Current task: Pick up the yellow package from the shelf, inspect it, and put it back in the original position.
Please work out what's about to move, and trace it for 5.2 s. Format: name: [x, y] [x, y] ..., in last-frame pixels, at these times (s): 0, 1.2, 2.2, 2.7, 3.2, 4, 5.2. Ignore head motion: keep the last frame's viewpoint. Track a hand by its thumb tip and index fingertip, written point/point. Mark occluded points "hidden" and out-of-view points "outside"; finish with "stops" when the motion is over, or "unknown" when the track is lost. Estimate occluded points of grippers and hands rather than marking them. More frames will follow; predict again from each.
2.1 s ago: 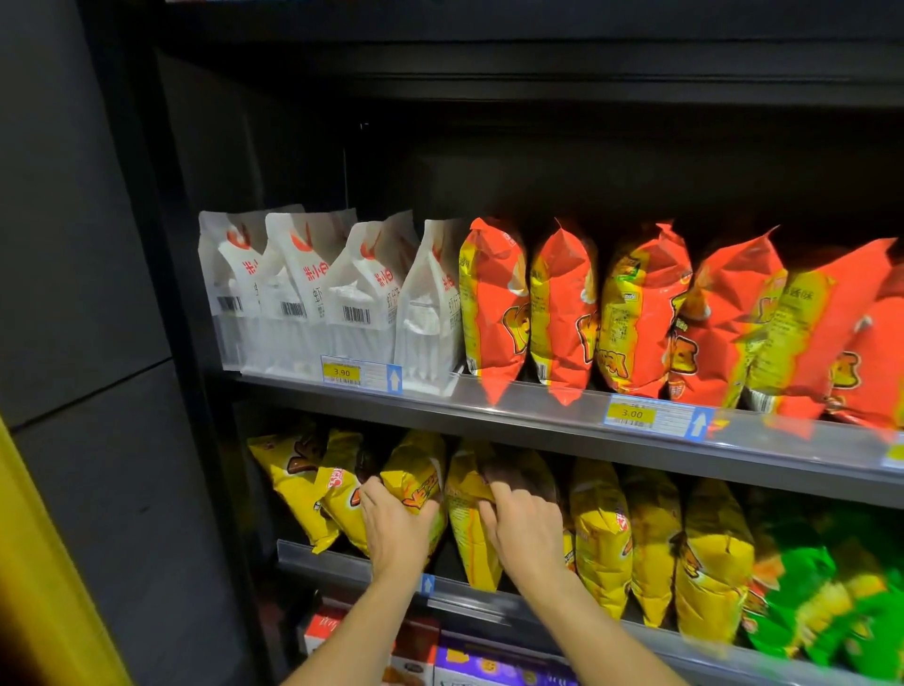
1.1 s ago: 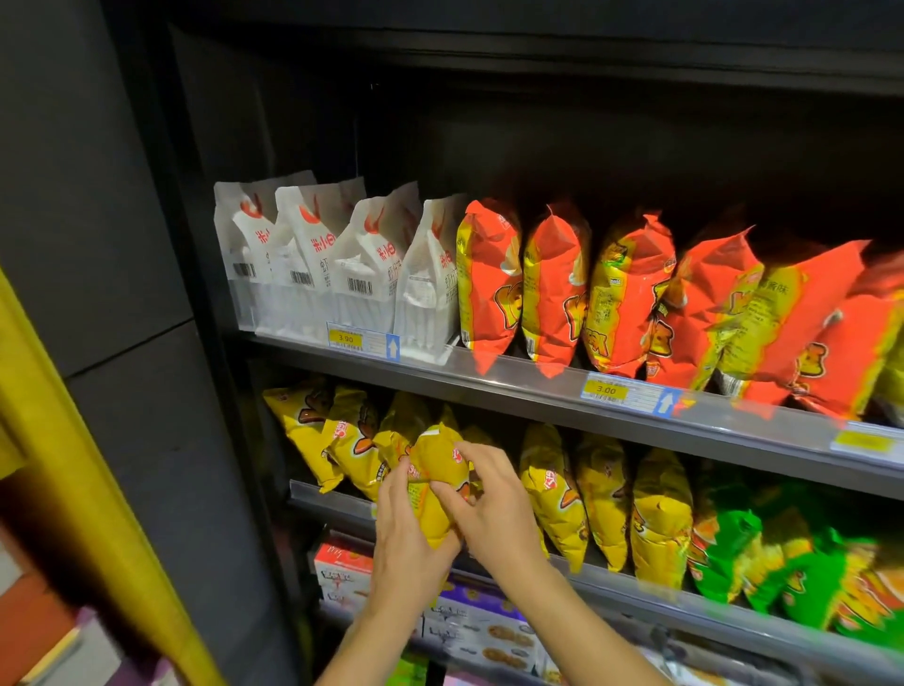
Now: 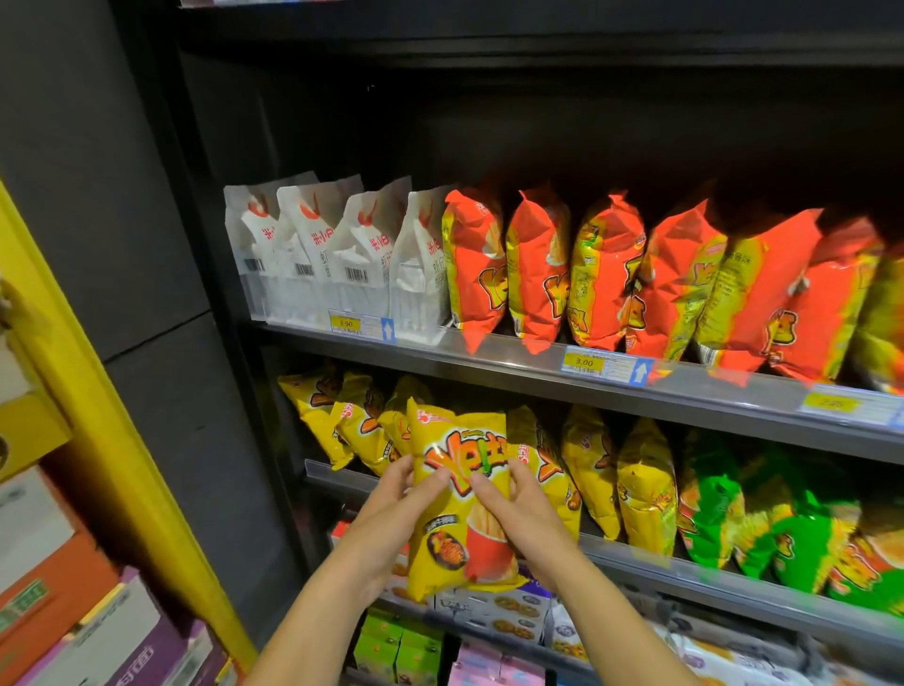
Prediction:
yellow snack bag: [460, 498] [463, 491] [456, 500] [406, 510] [405, 507] [365, 467] [421, 441]
yellow snack bag: [463, 418] [463, 418] [463, 418] [463, 418] [463, 418] [444, 430] [487, 430]
left hand: [451, 468]/[435, 452] [427, 483]/[419, 448] [414, 476]/[405, 452] [438, 502]/[408, 469] [398, 499]/[411, 493] [383, 477]/[355, 456] [430, 444]/[393, 424]
right hand: [469, 470]/[483, 454] [471, 536]/[484, 478] [451, 477]/[469, 463] [444, 492]/[439, 464] [448, 496]/[436, 493] [436, 476]/[445, 432] [510, 496]/[493, 447]

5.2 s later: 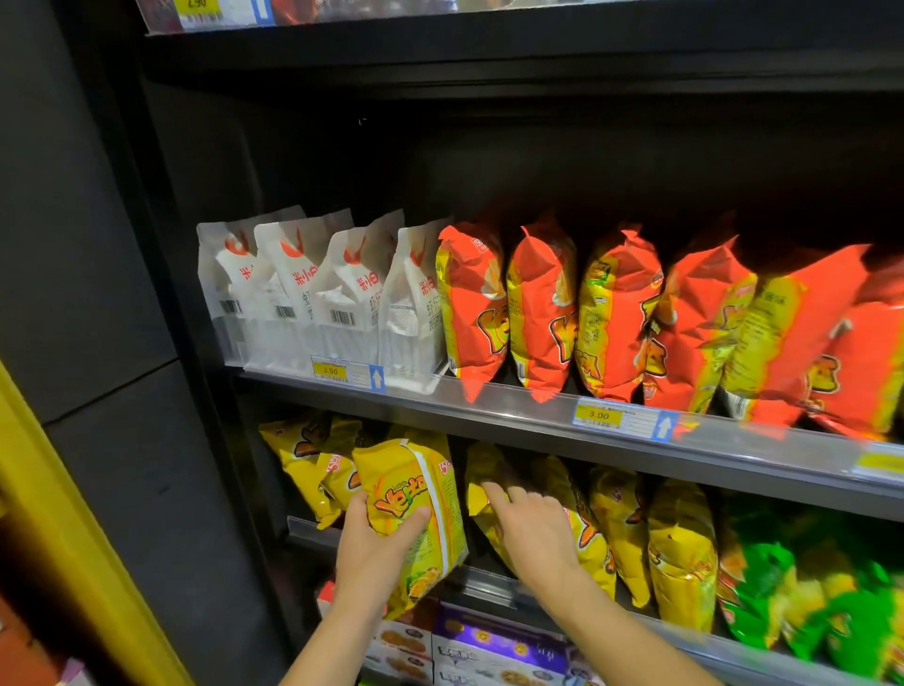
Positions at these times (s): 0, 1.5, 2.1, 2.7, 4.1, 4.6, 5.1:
yellow snack bag: [414, 516] [464, 488] [474, 494] stops
yellow snack bag: [490, 495] [520, 511] [493, 530] [479, 568] [473, 612] [470, 627] [539, 646]
left hand: [426, 507]/[384, 481] [481, 504]/[423, 484] [512, 556]/[456, 492] [496, 571]/[442, 498] [446, 567]/[446, 564] [439, 579]/[456, 581] [374, 554]/[426, 557]
right hand: [517, 561]/[496, 503] [528, 544]/[526, 498] [507, 530]/[499, 474] [485, 538]/[502, 479] [538, 551]/[517, 559] [514, 565]/[491, 571] [549, 598]/[517, 596]

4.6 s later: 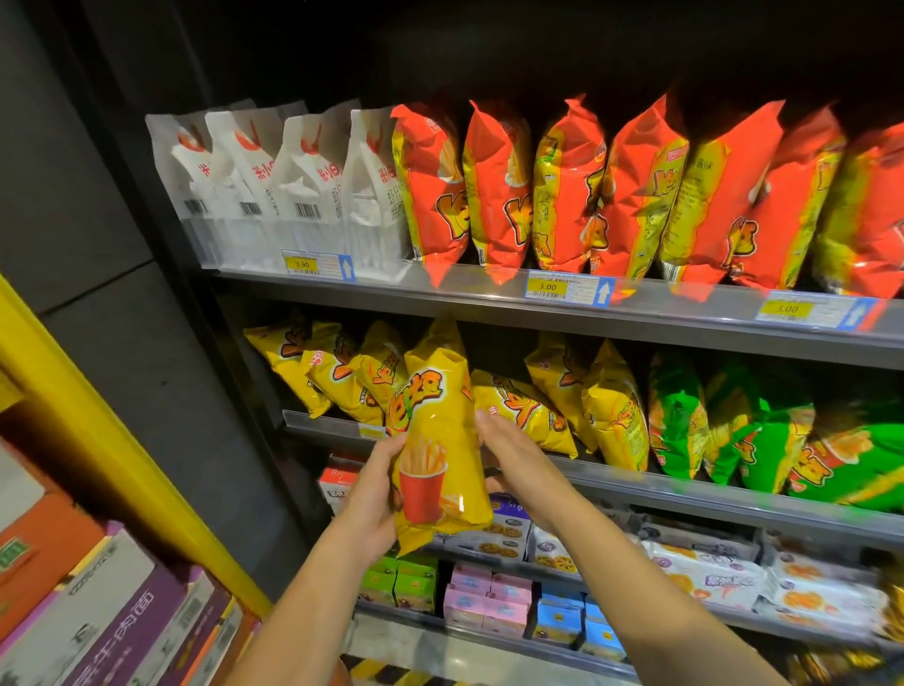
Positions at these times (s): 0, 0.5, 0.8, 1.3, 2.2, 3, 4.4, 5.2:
yellow snack bag: [435, 450] [477, 466] [452, 468] [395, 466] [439, 434] [404, 400] [499, 316] [486, 337]
yellow snack bag: [525, 410] [525, 410] [525, 410] [525, 410] [525, 410] [525, 410] [537, 380] [539, 377]
left hand: [414, 432]/[430, 438] [357, 415]/[403, 420] [409, 420]/[412, 413] [463, 452]/[411, 407] [447, 489]/[425, 430] [419, 454]/[395, 417] [489, 380]/[440, 362] [497, 384]/[452, 374]
right hand: [474, 412]/[458, 424] [503, 435]/[480, 444] [488, 437]/[474, 439] [478, 424]/[460, 420] [457, 486]/[476, 427] [460, 453]/[474, 403] [548, 410]/[537, 369] [552, 413]/[540, 370]

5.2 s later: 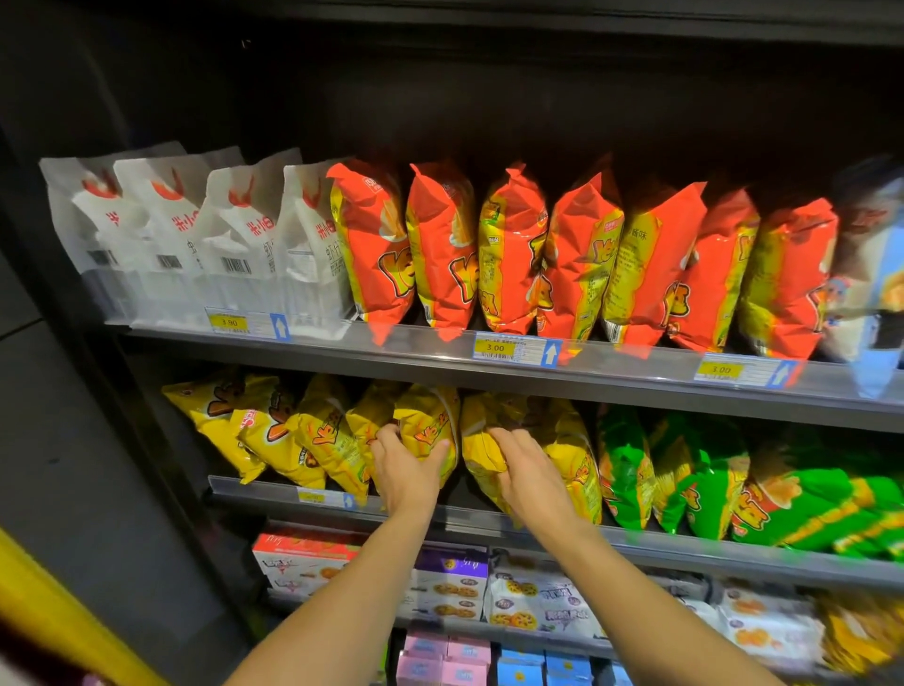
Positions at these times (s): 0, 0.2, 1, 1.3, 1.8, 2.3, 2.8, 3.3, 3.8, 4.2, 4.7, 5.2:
yellow snack bag: [427, 429] [426, 428] [422, 438] [485, 443] stops
yellow snack bag: [489, 446] [489, 445] [478, 444] [465, 444] [438, 487] [437, 523] [448, 523] [428, 525] [457, 513] [467, 511] [488, 501] [476, 500]
left hand: [447, 441]/[400, 432] [449, 437]/[402, 432] [444, 462]/[395, 459] [462, 498]/[418, 465] [464, 520]/[409, 466] [426, 515]/[411, 478] [436, 512]/[424, 488] [394, 500]/[418, 502] [443, 563]/[428, 500] [420, 497]/[430, 479] [401, 467]/[429, 458] [411, 473]/[419, 455]
right hand: [505, 471]/[492, 425] [506, 470]/[492, 425] [497, 470]/[478, 427] [486, 460]/[471, 413] [443, 481]/[456, 442] [471, 501]/[471, 469] [462, 510]/[470, 484] [475, 494]/[462, 485] [453, 553]/[475, 478] [484, 522]/[481, 495] [510, 475]/[486, 477] [480, 479]/[490, 461]

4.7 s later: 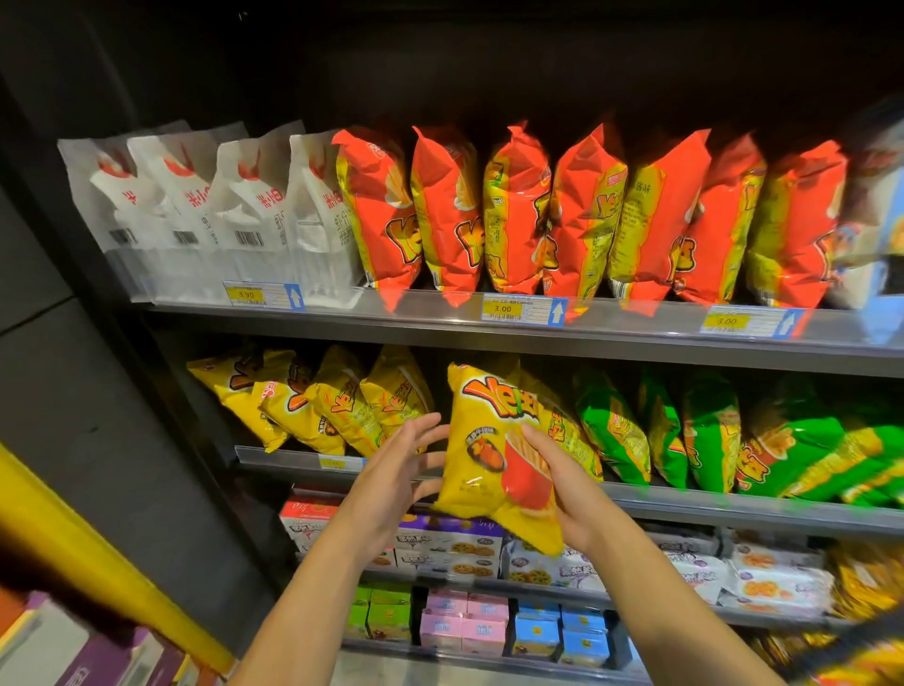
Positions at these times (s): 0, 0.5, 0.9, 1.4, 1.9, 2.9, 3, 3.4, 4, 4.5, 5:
yellow snack bag: [494, 390] [494, 390] [494, 390] [494, 390] [494, 390] [494, 390] [494, 393] [491, 387] [457, 388] [429, 388] [448, 383]
yellow snack bag: [500, 457] [488, 455] [473, 457] [476, 460] [467, 465] [420, 438] [416, 434] [432, 440] [449, 438] [376, 449] [403, 443]
left hand: [416, 424]/[442, 418] [426, 429]/[432, 414] [460, 464]/[430, 417] [457, 465]/[443, 425] [464, 465]/[442, 426] [421, 440]/[395, 412] [420, 440]/[393, 411] [435, 446]/[404, 414] [455, 447]/[422, 414] [380, 456]/[347, 429] [409, 446]/[374, 419]
right hand: [520, 431]/[498, 436] [492, 435]/[501, 420] [502, 434]/[502, 422] [498, 440]/[497, 423] [504, 448]/[502, 424] [493, 429]/[508, 394] [483, 432]/[502, 386] [483, 437]/[491, 386] [483, 436]/[483, 400] [427, 416]/[431, 380] [450, 422]/[461, 384]

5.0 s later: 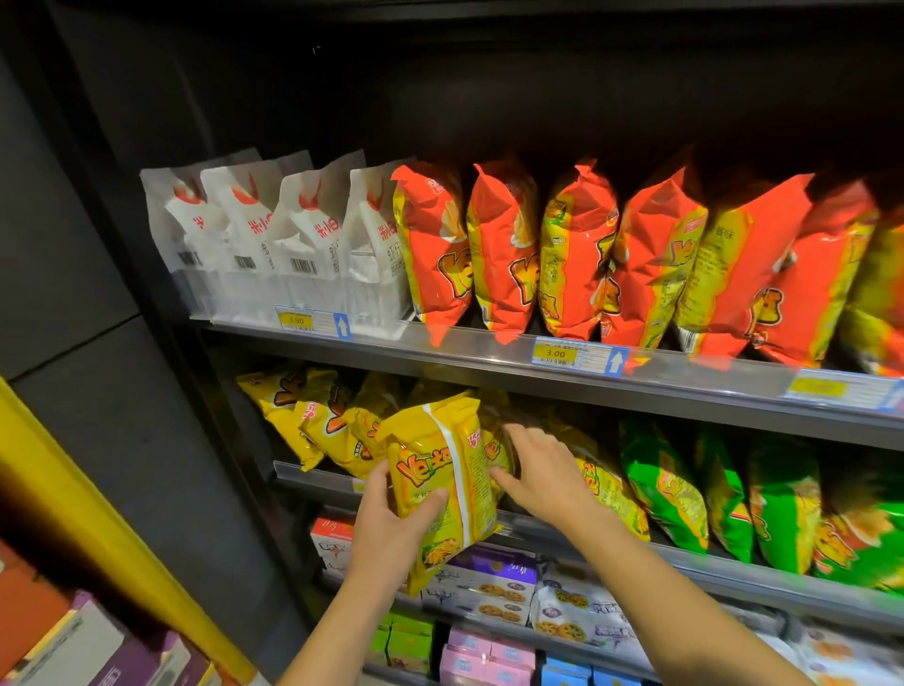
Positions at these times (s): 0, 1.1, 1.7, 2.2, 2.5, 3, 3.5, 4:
yellow snack bag: [439, 484] [490, 465] [539, 452] [560, 441] [555, 443] [532, 435] [533, 443] [529, 443]
yellow snack bag: [605, 485] [574, 452] [620, 459] [629, 462] [624, 461] [606, 464] [600, 463] [610, 489]
left hand: [446, 489]/[411, 455] [506, 471]/[461, 436] [564, 458]/[508, 427] [577, 468]/[532, 440] [575, 468]/[528, 443] [549, 456]/[514, 452] [561, 475]/[520, 453] [613, 527]/[572, 456]
right hand: [489, 463]/[503, 422] [562, 479]/[554, 443] [610, 486]/[607, 450] [620, 486]/[619, 450] [618, 485]/[614, 448] [607, 459]/[608, 439] [605, 460]/[614, 433] [617, 480]/[629, 452]

